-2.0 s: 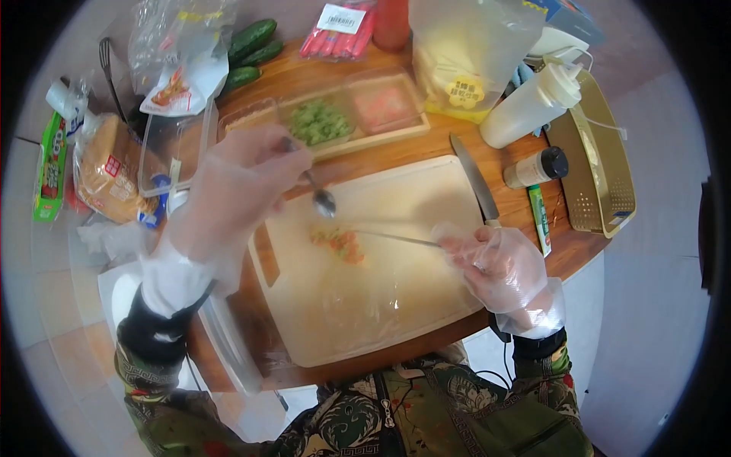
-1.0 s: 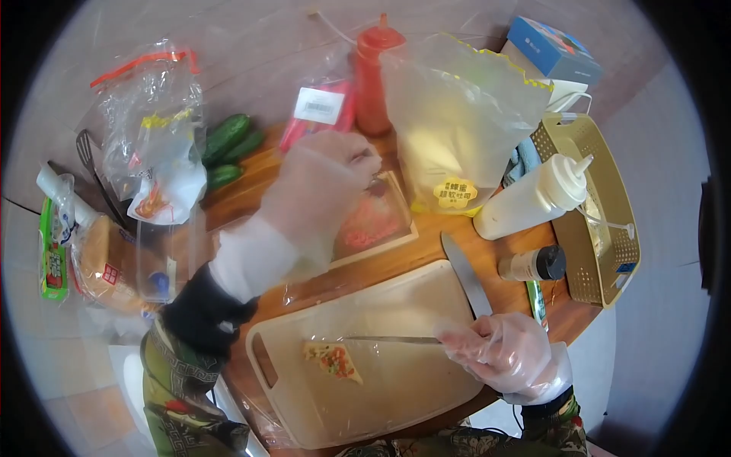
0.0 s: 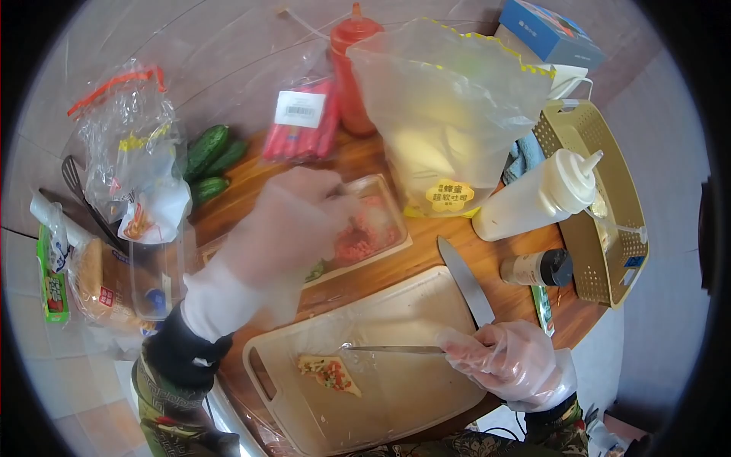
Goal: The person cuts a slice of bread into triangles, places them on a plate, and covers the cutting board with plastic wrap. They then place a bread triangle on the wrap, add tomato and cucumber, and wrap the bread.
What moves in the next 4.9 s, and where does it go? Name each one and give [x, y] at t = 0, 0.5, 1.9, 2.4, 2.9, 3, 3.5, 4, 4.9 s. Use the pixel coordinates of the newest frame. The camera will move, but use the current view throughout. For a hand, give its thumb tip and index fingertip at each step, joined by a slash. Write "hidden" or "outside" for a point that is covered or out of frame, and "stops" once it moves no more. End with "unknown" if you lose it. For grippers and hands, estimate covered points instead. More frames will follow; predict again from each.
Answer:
small metal spoon: [355, 219] [344, 216] [345, 223] [332, 221] [301, 351] [300, 357] stops
slim steel table knife: [416, 350] [416, 353] [416, 354] [419, 357] [422, 380] [415, 384] [402, 379] [400, 376] [403, 366]
spoonful of diced pink ham: hidden hidden hidden [349, 249] [323, 374] [320, 380] stops
left hand: [357, 206]/[350, 212] [332, 185]/[329, 200] [345, 210]/[334, 202] [304, 184]/[309, 198] [281, 331]/[283, 332] [284, 339]/[287, 341] [291, 349]/[292, 351] [294, 345]/[295, 348] [286, 343]/[288, 343]
right hand: [458, 355]/[451, 350] [456, 359]/[453, 355] [459, 364]/[451, 352] [458, 368]/[449, 363] [472, 403]/[468, 401] [467, 402]/[464, 400] [452, 396]/[432, 393] [449, 393]/[432, 391] [456, 386]/[440, 385]

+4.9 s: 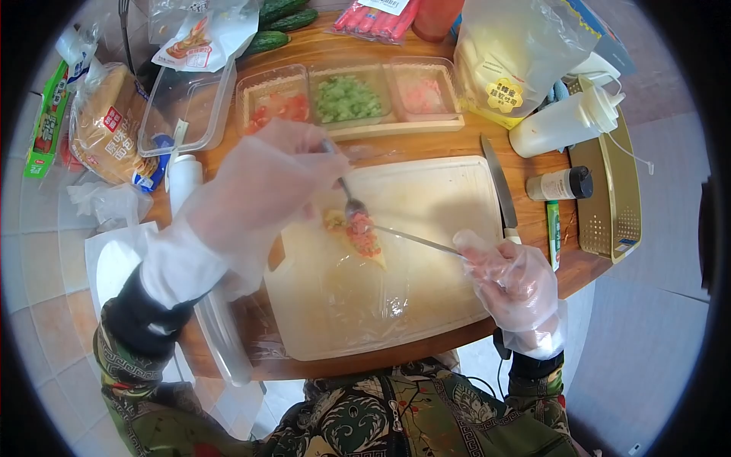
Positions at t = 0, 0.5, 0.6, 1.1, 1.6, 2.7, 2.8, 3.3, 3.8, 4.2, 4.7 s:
small metal spoon: [346, 190] [349, 189] [349, 188] [347, 184] [335, 184] [338, 186] [337, 186] [326, 182] [328, 180] [331, 180] [358, 208]
left hand: [346, 161]/[337, 175] [352, 164]/[341, 177] [351, 163]/[343, 177] [350, 160]/[338, 171] [331, 155]/[326, 168] [337, 159]/[333, 170] [334, 159]/[330, 169] [321, 153]/[316, 164] [322, 150]/[315, 164] [322, 148]/[316, 164] [360, 187]/[354, 196]
right hand: [486, 278]/[476, 267] [486, 284]/[476, 273] [486, 282]/[475, 272] [485, 284]/[476, 272] [484, 275]/[477, 264] [479, 275]/[463, 257] [478, 274]/[464, 258] [479, 276]/[468, 265] [484, 272]/[474, 263] [483, 271]/[472, 260] [494, 290]/[485, 277]

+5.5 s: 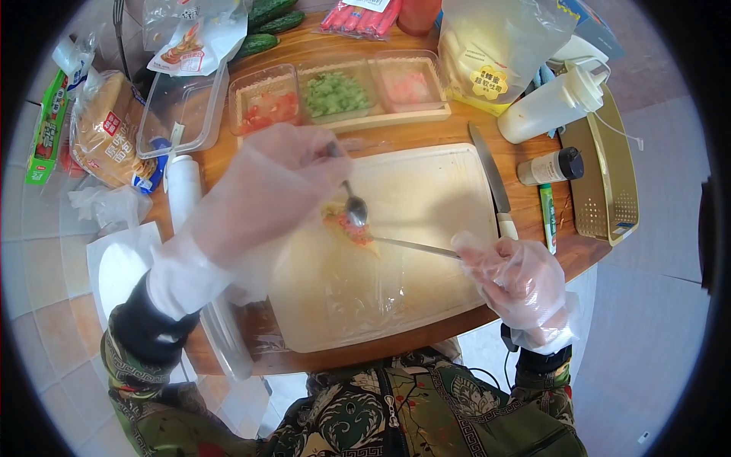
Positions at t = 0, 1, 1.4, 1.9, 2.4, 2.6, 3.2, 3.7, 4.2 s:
small metal spoon: [348, 191] [345, 189] [345, 187] [345, 187] [343, 186] [343, 184] [350, 133] [357, 91] [332, 219]
slim steel table knife: [434, 250] [442, 246] [444, 247] [441, 252] [435, 255] [437, 251] [447, 238] [469, 198] [430, 242]
left hand: [348, 166]/[345, 174] [345, 160]/[338, 171] [345, 158]/[340, 169] [343, 159]/[339, 167] [340, 159]/[338, 168] [339, 157]/[337, 166] [303, 83]/[316, 64] [291, 148]/[336, 115] [276, 271]/[307, 256]
right hand: [480, 270]/[475, 263] [487, 275]/[477, 263] [487, 271]/[474, 254] [483, 275]/[470, 255] [480, 278]/[472, 265] [486, 277]/[477, 270] [490, 266]/[483, 252] [497, 231]/[497, 220] [477, 271]/[472, 266]

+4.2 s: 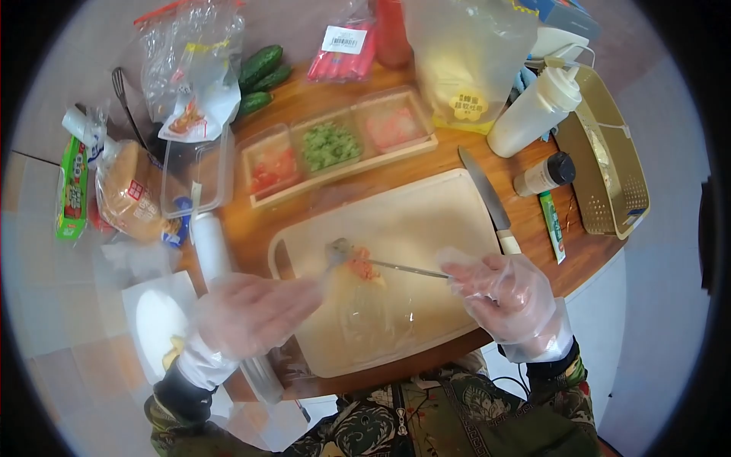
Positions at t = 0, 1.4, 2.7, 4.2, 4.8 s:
small metal spoon: [333, 262] [343, 278] [340, 274] [332, 270] [328, 205]
slim steel table knife: [424, 272] [418, 281] [419, 277] [425, 283] [448, 265]
left hand: [292, 309]/[314, 296] [296, 324]/[329, 300] [297, 316]/[321, 303] [290, 302]/[305, 294] [307, 170]/[330, 138]
right hand: [472, 293]/[464, 289] [459, 293]/[450, 279] [466, 296]/[466, 292] [467, 297]/[460, 291] [484, 282]/[479, 274]

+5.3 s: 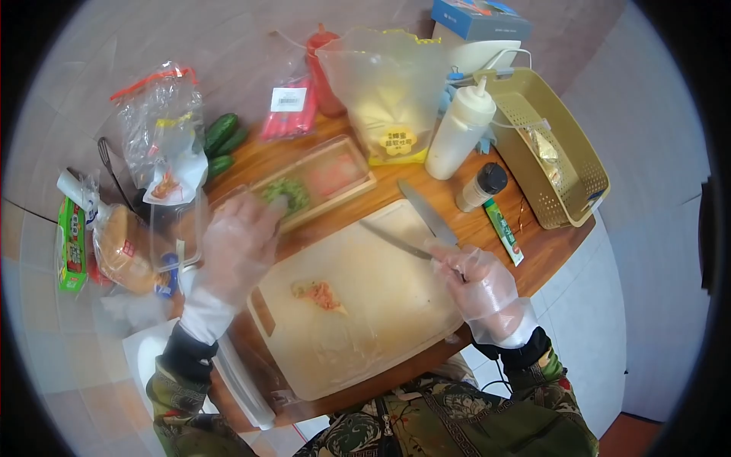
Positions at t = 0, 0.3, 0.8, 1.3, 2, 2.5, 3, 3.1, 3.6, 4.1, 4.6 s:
slim steel table knife: [412, 250] [414, 232] [410, 239] [415, 246] [437, 254] [443, 254] [446, 257] [451, 257] [466, 240] [448, 225] [436, 253]
white squeeze bottle nozzle cap: [475, 103] [475, 103] [475, 103] [475, 103] [474, 98] [472, 101] [496, 80] [476, 79] [286, 174] [271, 224] [270, 247]
left hand: [264, 235]/[281, 206] [257, 242]/[276, 213] [271, 259]/[287, 234] [367, 174]/[372, 148] [482, 101]/[463, 90] [478, 87]/[468, 87] [487, 69]/[467, 57] [464, 60]/[448, 49] [261, 146]/[277, 137] [260, 215]/[276, 200] [249, 241]/[268, 221]
right hand: [442, 270]/[433, 256] [437, 259]/[427, 236] [431, 257]/[422, 238] [433, 266]/[429, 246] [464, 275]/[457, 253] [468, 274]/[461, 254] [473, 279]/[465, 263] [477, 281]/[469, 265] [493, 277]/[484, 268] [475, 254]/[470, 253] [474, 276]/[467, 259]

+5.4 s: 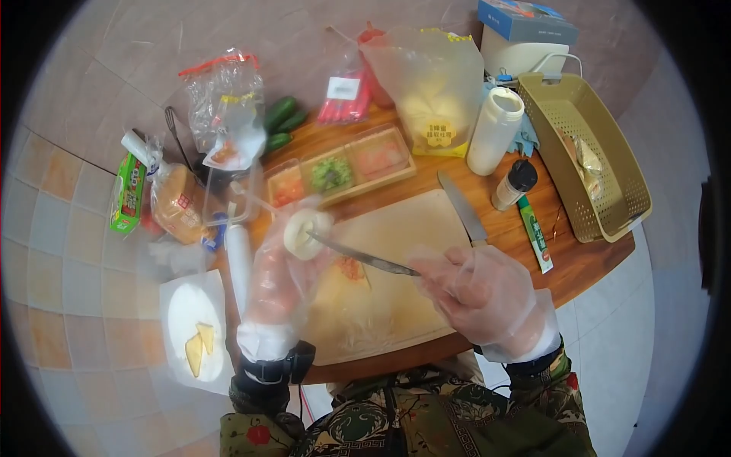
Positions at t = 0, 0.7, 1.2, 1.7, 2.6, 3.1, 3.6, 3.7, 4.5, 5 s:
slim steel table knife: [382, 264] [383, 266] [383, 268] [392, 274] [410, 274] [405, 274] stops
white squeeze bottle nozzle cap: [307, 234] [314, 234] [316, 232] [308, 231] [280, 242] stops
left hand: [283, 226]/[311, 201] [290, 226]/[314, 200] [295, 231]/[317, 196] [286, 212]/[311, 200] [250, 236]/[274, 217] [252, 239]/[275, 218] [253, 241]/[277, 217] stops
right hand: [430, 282]/[416, 268] [427, 285]/[418, 267] [425, 284]/[416, 266] [430, 291]/[419, 275] [452, 294]/[446, 293] [447, 298]/[434, 294] [446, 300]/[436, 297] [449, 301]/[439, 297] [458, 301]/[443, 298] [449, 300]/[433, 297]

